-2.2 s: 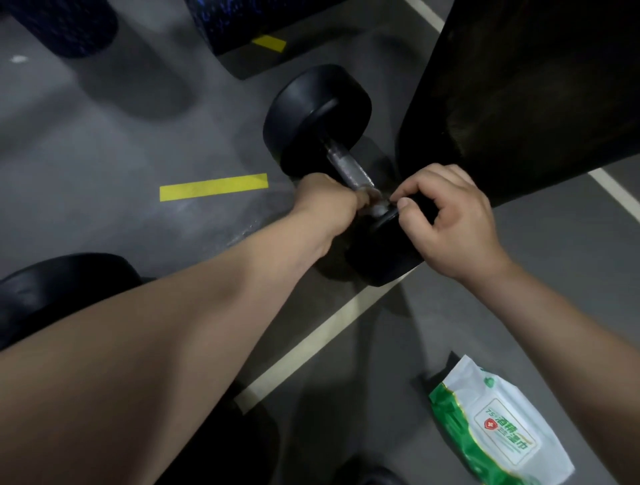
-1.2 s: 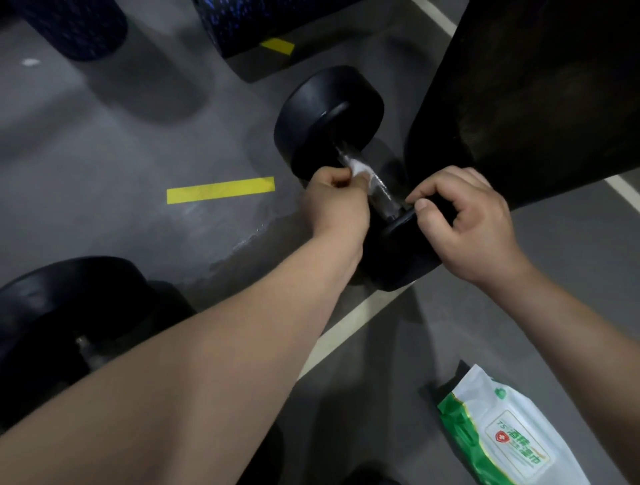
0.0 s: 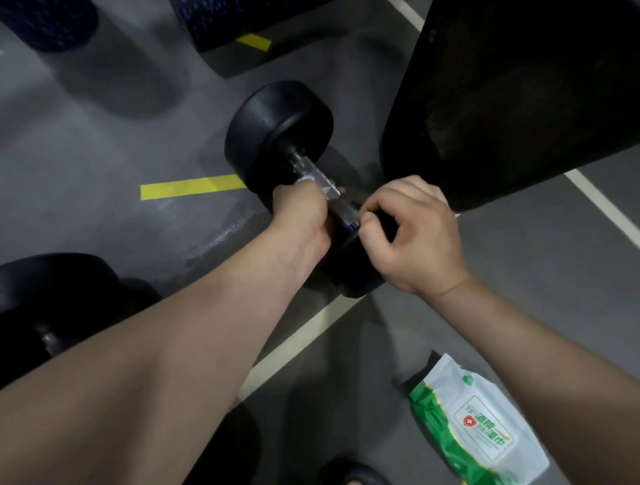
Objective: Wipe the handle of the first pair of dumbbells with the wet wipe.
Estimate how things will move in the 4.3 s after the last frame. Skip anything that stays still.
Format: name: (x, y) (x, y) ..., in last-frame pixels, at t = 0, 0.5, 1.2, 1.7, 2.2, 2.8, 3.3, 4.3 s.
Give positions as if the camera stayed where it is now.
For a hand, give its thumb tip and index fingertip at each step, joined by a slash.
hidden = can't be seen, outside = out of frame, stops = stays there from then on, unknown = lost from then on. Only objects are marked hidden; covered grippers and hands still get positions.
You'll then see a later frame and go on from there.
white wet wipe: (312, 185) (282, 216) (326, 192) (327, 162) (330, 163) (340, 176) (335, 173) (325, 166)
large black dumbbell with chrome handle: (320, 186) (295, 222) (332, 194) (341, 192) (342, 194) (342, 196) (339, 194) (342, 189)
left hand: (316, 195)/(321, 179) (292, 219)/(289, 210) (325, 185)/(319, 187) (320, 176)/(323, 171) (302, 183)/(313, 151) (329, 176)/(330, 173) (336, 197)/(345, 191) (325, 163)/(329, 185)
right hand: (368, 213)/(369, 221) (370, 229)/(357, 239) (398, 212)/(384, 212) (400, 211)/(388, 213) (401, 211)/(388, 213) (399, 213)/(388, 210) (411, 208)/(396, 208) (413, 212)/(399, 207)

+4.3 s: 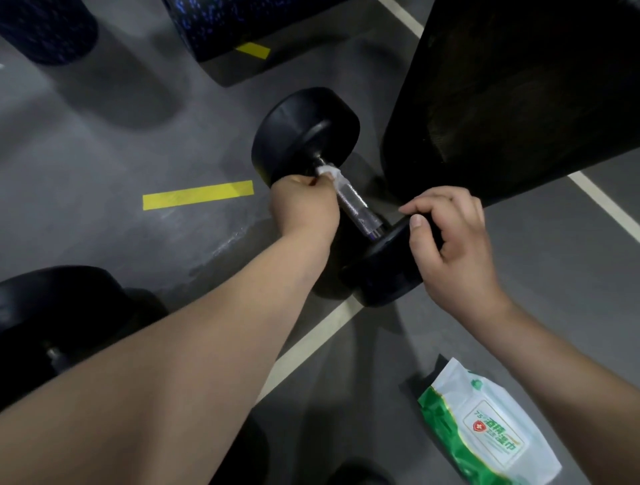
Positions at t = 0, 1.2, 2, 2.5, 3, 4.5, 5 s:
white wet wipe: (328, 173) (369, 200) (338, 191) (326, 193) hidden (352, 203) (348, 244)
large black dumbbell with chrome handle: (346, 197) (359, 189) (341, 206) (329, 213) (337, 197) (354, 192) (354, 188)
left hand: (328, 171)/(333, 192) (379, 198)/(364, 215) (318, 197)/(335, 178) (304, 198)/(319, 179) (357, 219)/(372, 205) (338, 207)/(348, 201) (327, 236)/(333, 243)
right hand: (418, 218)/(404, 213) (450, 202)/(430, 192) (394, 254)/(388, 232) (374, 278)/(380, 244) (433, 235)/(421, 212) (446, 226)/(447, 199) (360, 245)/(373, 243)

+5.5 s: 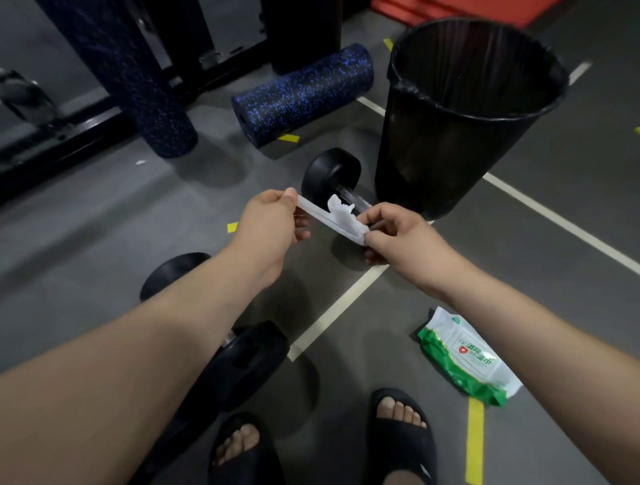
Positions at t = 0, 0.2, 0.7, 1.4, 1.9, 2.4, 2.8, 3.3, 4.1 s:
white wet wipe: (337, 218) (330, 222) (318, 230) (324, 209) (323, 222) (341, 212) (356, 210) (343, 216) (368, 208)
left hand: (290, 191)/(301, 202) (294, 186)/(306, 199) (268, 184)/(278, 187) (303, 165)/(301, 198) (321, 213)/(326, 221) (331, 202)/(337, 203) (344, 213)/(337, 211) (337, 213)/(335, 212) (374, 204)/(369, 208)
right hand: (367, 237)/(356, 231) (343, 221)/(344, 240) (376, 200)/(358, 193) (358, 185)/(356, 190) (335, 216)/(332, 215) (343, 200)/(349, 201) (360, 202)/(368, 204) (382, 186)/(371, 190) (393, 202)/(390, 199)

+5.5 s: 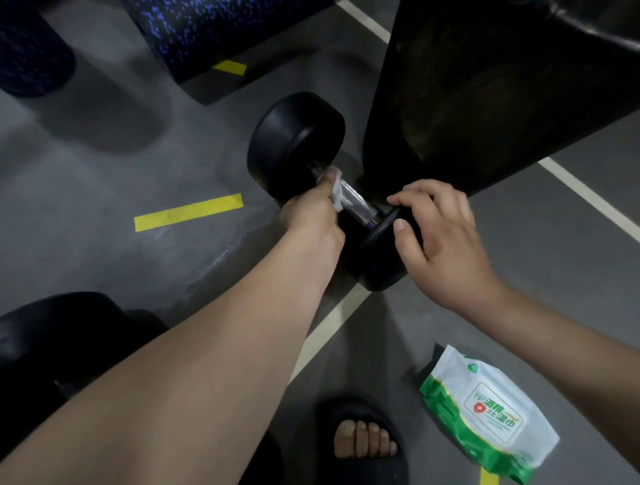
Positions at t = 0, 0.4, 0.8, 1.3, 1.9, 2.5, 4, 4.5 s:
white wet wipe: (335, 188) (320, 178) (331, 181) (345, 185) (365, 205) (349, 198) (321, 176) (313, 166)
left hand: (336, 165)/(329, 180) (317, 164)/(315, 180) unknown
right hand: (402, 222)/(393, 200) (401, 224)/(394, 198) (398, 225)/(392, 200) (398, 226)/(393, 199) (397, 228)/(391, 200) (378, 184)/(373, 181) (316, 173)/(318, 187) (304, 162)/(318, 160)

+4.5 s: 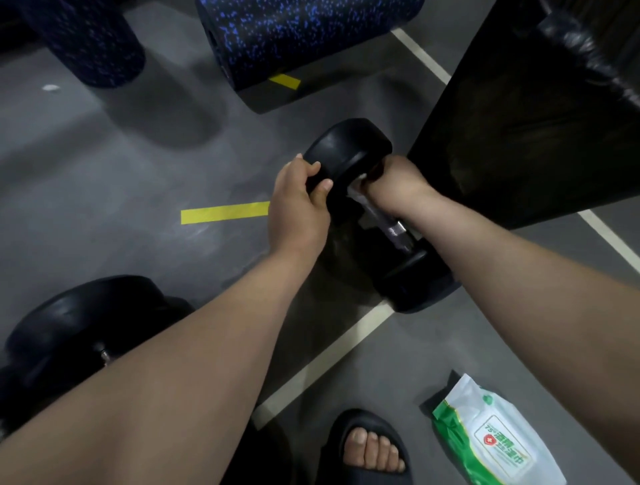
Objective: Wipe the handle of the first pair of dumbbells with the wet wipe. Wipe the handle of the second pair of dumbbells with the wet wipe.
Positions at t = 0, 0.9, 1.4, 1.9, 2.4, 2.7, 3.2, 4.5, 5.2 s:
white wet wipe: (358, 187) (399, 241) (373, 207) (372, 195) (370, 200) (367, 196) (381, 222) (149, 372) outside
left hand: (319, 181)/(312, 171) (317, 182)/(311, 173) (320, 181)/(312, 171) (318, 182)/(310, 172) (320, 179)/(311, 169) (320, 179)/(310, 169) (322, 181)/(314, 169) (74, 420)/(85, 399) outside
right hand: (351, 183)/(363, 181) (394, 252)/(414, 238) (369, 199)/(386, 200) (380, 187)/(379, 190) (385, 190)/(383, 181) (371, 191)/(379, 191) (391, 230)/(391, 217) (167, 377)/(149, 350) outside

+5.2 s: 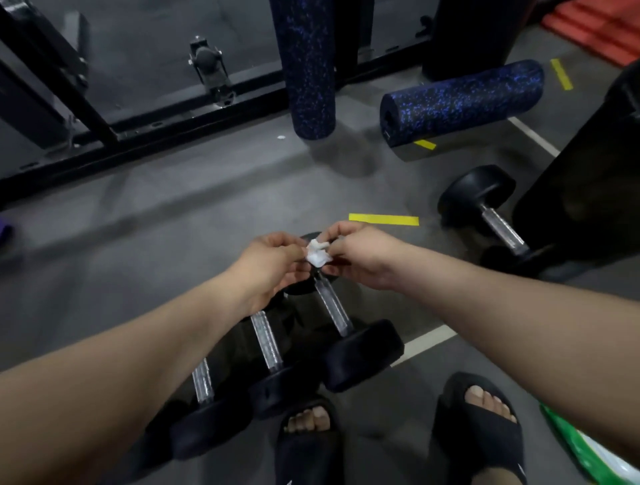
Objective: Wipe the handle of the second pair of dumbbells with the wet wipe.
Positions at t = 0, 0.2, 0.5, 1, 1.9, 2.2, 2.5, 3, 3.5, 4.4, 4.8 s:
white wet wipe: (318, 253) (351, 267) (346, 287) (325, 285) (327, 290) (334, 309) (324, 296) (344, 326) (333, 302) (329, 285) (354, 321)
left hand: (301, 255)/(306, 250) (289, 251)/(300, 250) (287, 266)/(287, 255) (291, 268)/(285, 249) (288, 269)/(282, 250) (288, 269)/(282, 250) (289, 269)/(283, 250) (295, 295)/(287, 275) (335, 353)/(320, 349) (331, 354)/(332, 346) (340, 348)/(340, 345)
right hand: (328, 258)/(320, 244) (351, 255)/(348, 258) (345, 290)/(345, 280) (328, 286)/(325, 286) (330, 286)/(330, 288) (338, 308)/(340, 307) (330, 297)/(332, 295) (346, 331)/(351, 325) (334, 303)/(337, 301) (327, 283)/(329, 283) (355, 322)/(359, 319)

